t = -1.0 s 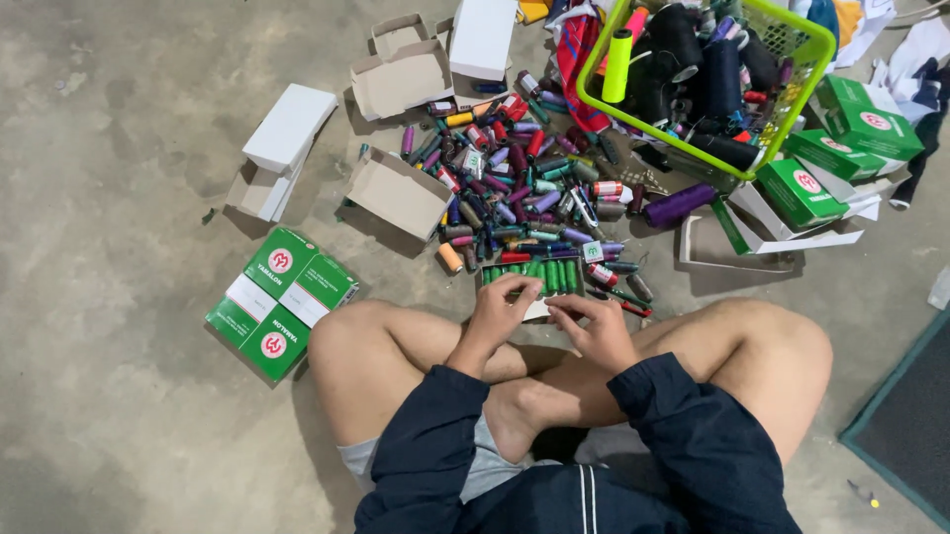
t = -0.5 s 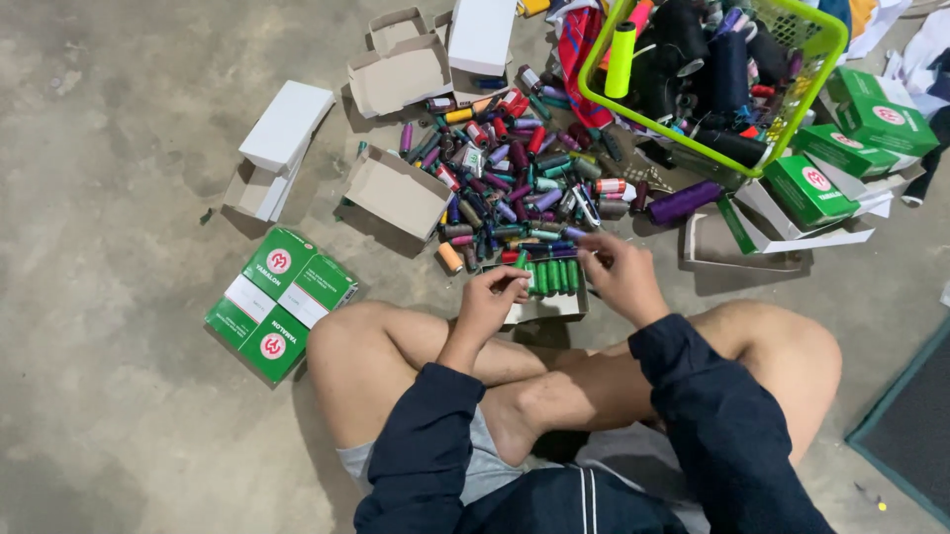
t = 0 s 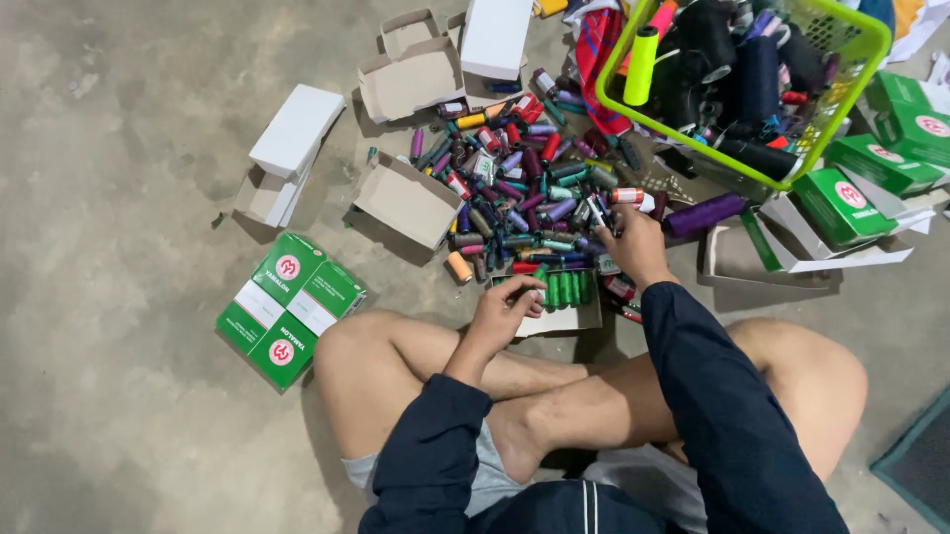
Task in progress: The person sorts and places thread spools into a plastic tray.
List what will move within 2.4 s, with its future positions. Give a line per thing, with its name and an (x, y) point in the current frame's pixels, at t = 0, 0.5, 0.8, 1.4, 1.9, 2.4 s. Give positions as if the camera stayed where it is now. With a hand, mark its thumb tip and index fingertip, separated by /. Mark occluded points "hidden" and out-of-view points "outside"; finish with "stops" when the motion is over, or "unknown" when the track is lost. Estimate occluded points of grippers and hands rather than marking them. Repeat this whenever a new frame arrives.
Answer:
left hand: (533, 291)/(545, 284) (532, 292)/(535, 286) (533, 292)/(523, 280) (531, 290)/(522, 271) (541, 307)/(537, 275) (542, 301)/(534, 258)
right hand: (597, 231)/(611, 213) (634, 318)/(646, 305) (627, 310)/(636, 306) (601, 270)/(583, 272) (559, 276)/(563, 268) (559, 278)/(560, 274)

